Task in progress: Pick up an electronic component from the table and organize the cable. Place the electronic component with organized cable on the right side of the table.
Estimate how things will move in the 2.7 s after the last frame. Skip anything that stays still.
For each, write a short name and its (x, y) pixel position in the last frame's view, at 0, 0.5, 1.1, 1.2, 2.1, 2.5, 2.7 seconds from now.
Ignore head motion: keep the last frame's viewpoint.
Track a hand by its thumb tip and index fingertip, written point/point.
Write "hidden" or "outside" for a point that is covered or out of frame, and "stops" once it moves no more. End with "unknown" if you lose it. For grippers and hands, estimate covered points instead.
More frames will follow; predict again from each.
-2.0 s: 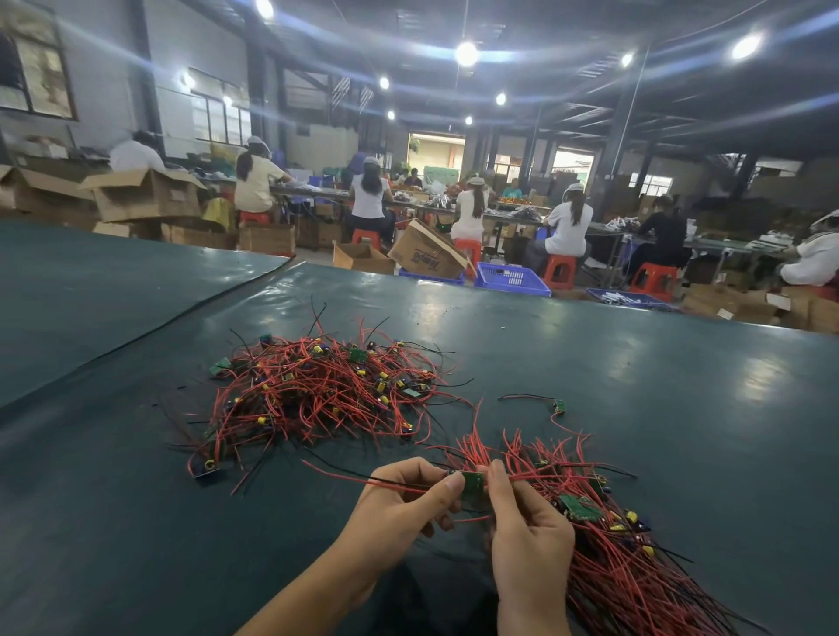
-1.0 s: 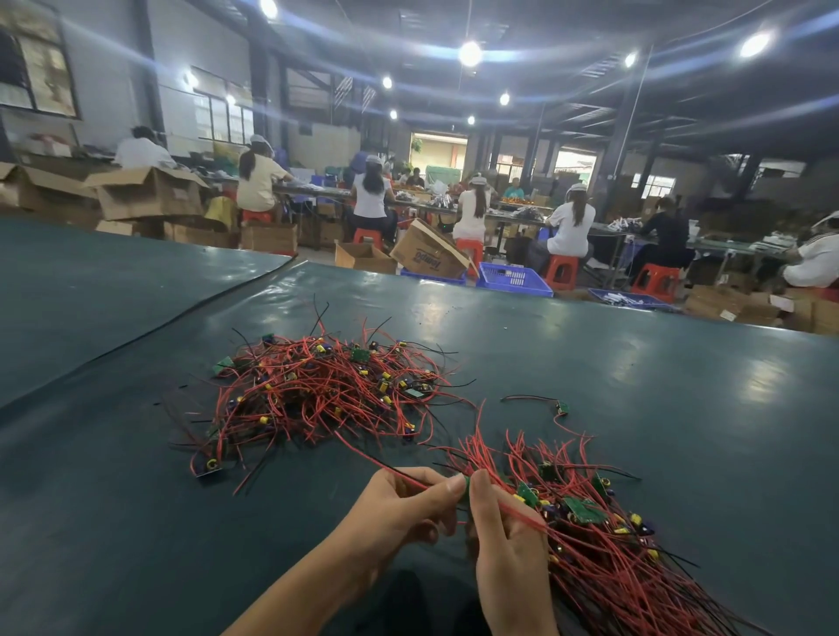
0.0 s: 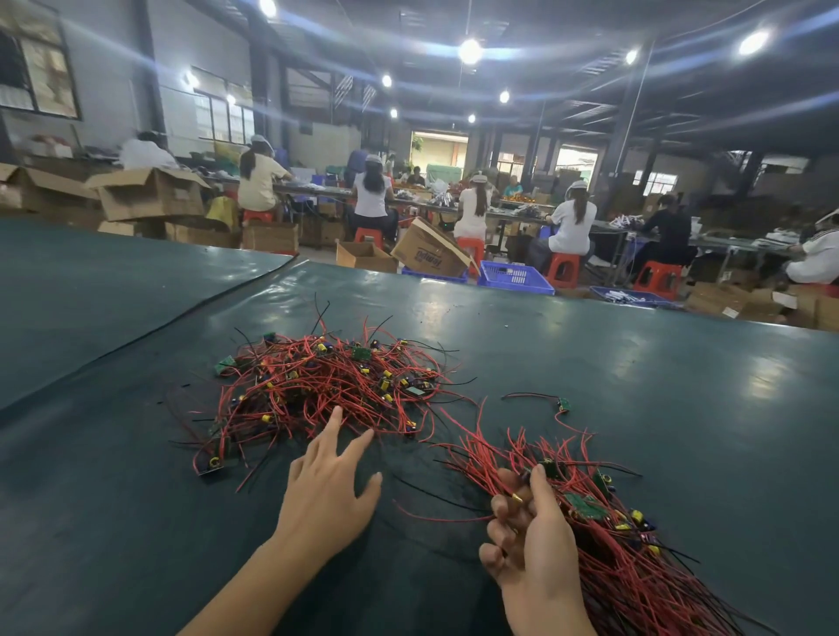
small green circuit board with red and black wires: hidden hidden hidden (342, 404) (433, 478) (425, 485) (430, 481)
left hand: (381, 469)/(371, 423) (371, 465)/(354, 412) (360, 430)/(365, 419) (362, 432)/(365, 418) (412, 461)/(433, 525) (409, 461)/(427, 460) (413, 471)/(413, 459)
right hand: (531, 460)/(491, 468) (505, 466)/(484, 467) (470, 476)/(457, 489) (458, 480)/(448, 494) (448, 489)/(455, 452) (447, 494)/(527, 440) (455, 490)/(517, 455)

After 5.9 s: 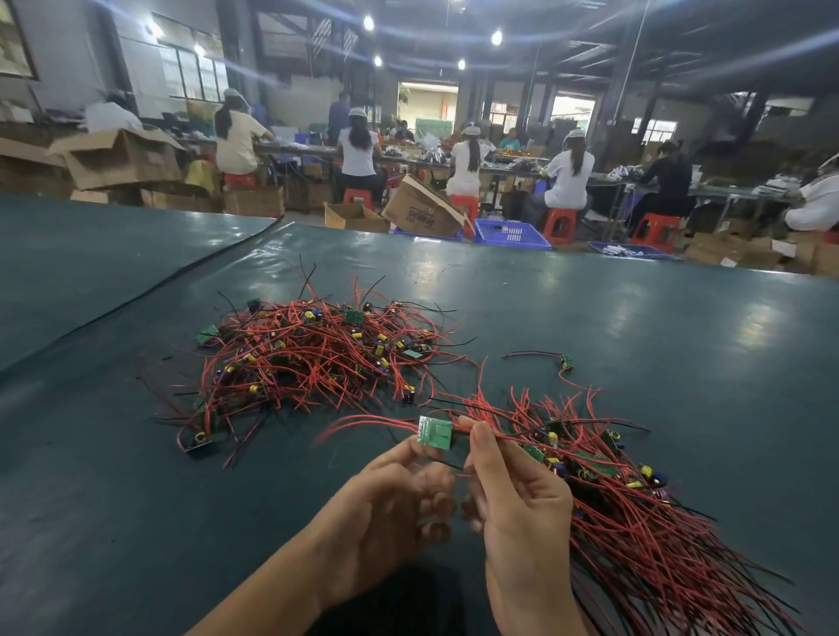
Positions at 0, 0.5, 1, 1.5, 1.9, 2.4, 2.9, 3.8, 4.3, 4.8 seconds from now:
small green circuit board with red and black wires: (435, 433) (435, 453) (428, 448) (435, 453) (431, 459) (549, 438) (537, 454) hidden hidden hidden
small blue and yellow circuit module with red and black wires: hidden hidden hidden hidden hidden hidden hidden (438, 451) (422, 423) (390, 417)
left hand: (441, 464)/(453, 473) (442, 449)/(447, 478) (446, 440)/(445, 471) (444, 446)/(444, 476) (427, 433)/(448, 480) (358, 421)/(355, 411) (289, 431)/(283, 407) (455, 508)/(443, 491) (423, 435)/(442, 440) (389, 407)/(407, 416)
right hand: (477, 433)/(451, 426) (496, 424)/(476, 440) (527, 417)/(513, 425) (545, 411)/(529, 412) (463, 442)/(447, 477) (575, 416)/(532, 451) (579, 422)/(529, 425) (442, 445)/(436, 432) (446, 458)/(435, 437) (482, 438)/(479, 418)

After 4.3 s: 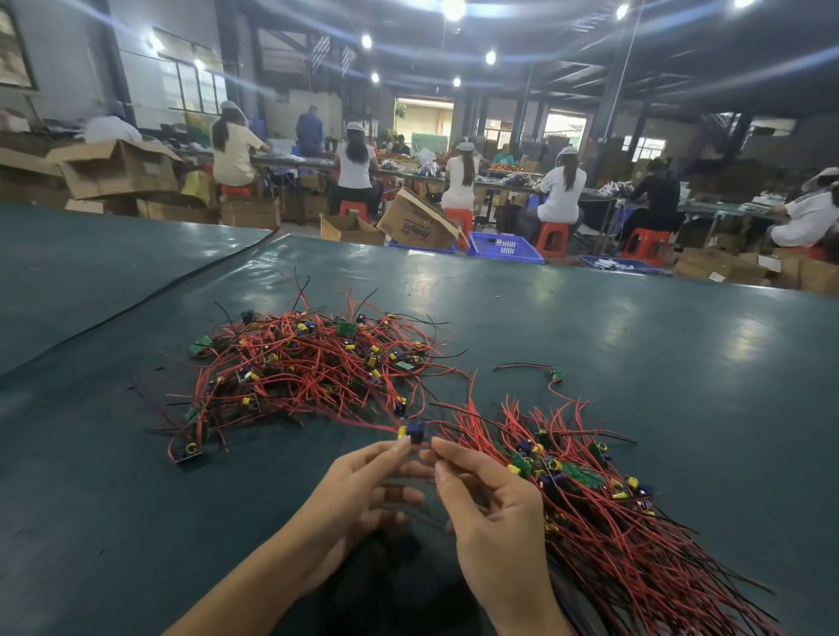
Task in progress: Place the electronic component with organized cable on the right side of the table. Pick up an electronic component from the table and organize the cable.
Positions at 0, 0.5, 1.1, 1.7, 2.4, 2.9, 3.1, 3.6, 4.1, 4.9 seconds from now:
small blue and yellow circuit module with red and black wires: (412, 433) (380, 427) (433, 471) (416, 453) (408, 432) (413, 489) (422, 486) (408, 465) stops
left hand: (413, 445)/(432, 450) (380, 417)/(398, 426) (457, 470)/(432, 511) (429, 458)/(419, 497) (407, 432)/(413, 459) (435, 442)/(454, 500) (422, 442)/(451, 492) (438, 454)/(449, 494) (430, 456)/(454, 483) (418, 443)/(417, 507)
right hand: (436, 468)/(424, 446) (469, 448)/(467, 428) (457, 442)/(437, 450) (482, 433)/(462, 472) (529, 423)/(503, 430) (440, 449)/(401, 486) (437, 453)/(413, 465) (437, 460)/(425, 472) (430, 462)/(409, 460) (475, 436)/(445, 450)

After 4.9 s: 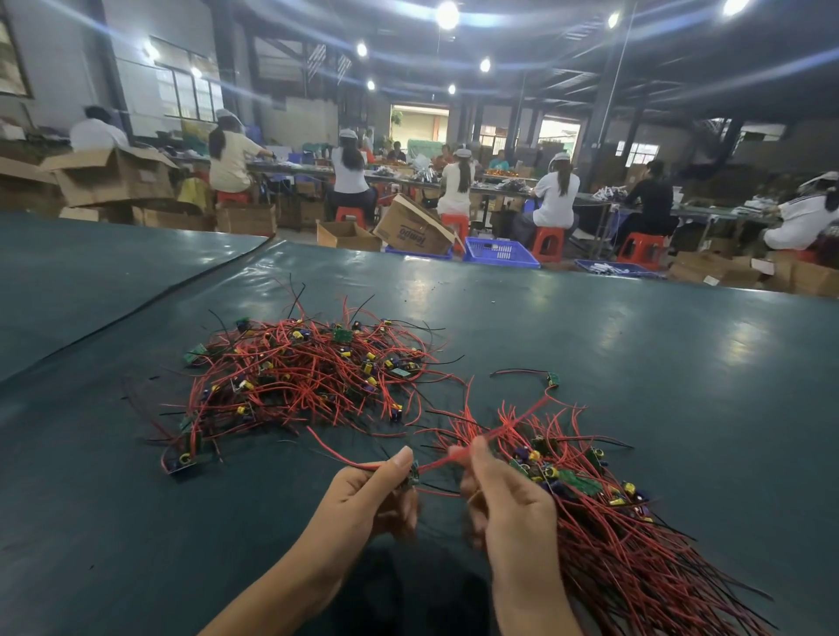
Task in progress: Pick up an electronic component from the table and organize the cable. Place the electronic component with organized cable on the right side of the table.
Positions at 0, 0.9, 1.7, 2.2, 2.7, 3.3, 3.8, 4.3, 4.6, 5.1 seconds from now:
small blue and yellow circuit module with red and black wires: (409, 475) (464, 475) (486, 450) (537, 448) (551, 452) stops
left hand: (414, 455)/(413, 521) (405, 452)/(428, 475) (317, 449)/(285, 416) (318, 448)/(286, 414) (318, 448)/(289, 413) (317, 448)/(290, 414) (318, 448)/(291, 413) (319, 447)/(292, 413) (320, 447)/(292, 414) (322, 445)/(318, 414)
right hand: (471, 447)/(441, 461) (496, 443)/(474, 520) (491, 453)/(474, 466) (531, 443)/(528, 451) (415, 468)/(426, 442) (388, 462)/(410, 436) (378, 447)/(391, 417) (366, 436)/(385, 430) (362, 440)/(394, 388) (358, 445)/(376, 433)

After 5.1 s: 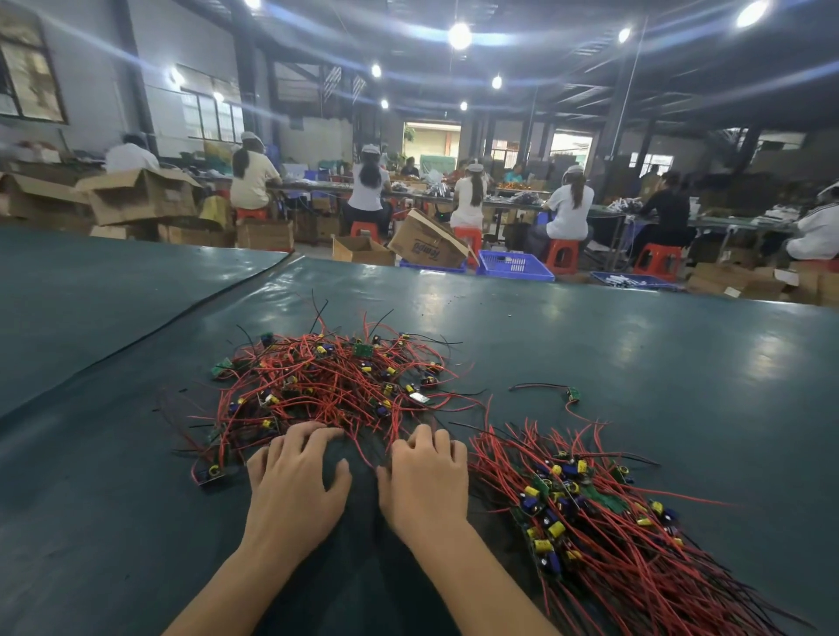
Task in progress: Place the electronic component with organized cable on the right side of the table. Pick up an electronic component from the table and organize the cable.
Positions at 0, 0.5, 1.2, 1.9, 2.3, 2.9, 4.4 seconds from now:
small blue and yellow circuit module with red and black wires: hidden hidden (441, 478) (419, 500) (428, 496) (449, 501) (438, 491)
left hand: (345, 459)/(341, 429) (395, 470)/(380, 498) (424, 466)/(445, 469) (429, 468)/(443, 468) (428, 466)/(442, 474) (453, 492)/(463, 491) (442, 475)/(457, 501)
right hand: (380, 459)/(397, 448) (406, 523)/(391, 494) (455, 470)/(436, 454) (413, 484)/(404, 481) (450, 477)/(436, 482) (459, 462)/(451, 474) (456, 465)/(445, 476)

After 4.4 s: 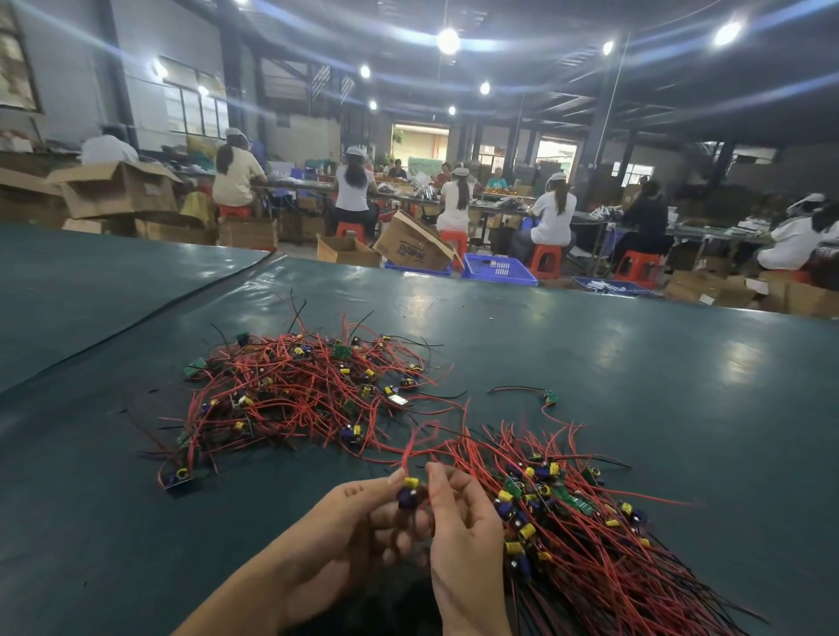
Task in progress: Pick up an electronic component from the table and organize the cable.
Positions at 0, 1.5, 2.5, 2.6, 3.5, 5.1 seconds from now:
left hand: (413, 478)/(428, 504) (418, 479)/(432, 519) (428, 472)/(424, 526) (423, 484)/(423, 534) (419, 467)/(444, 508) unknown
right hand: (429, 467)/(417, 479) (416, 472)/(394, 491) (414, 467)/(392, 490) (423, 464)/(401, 483) (432, 470)/(397, 481) unknown

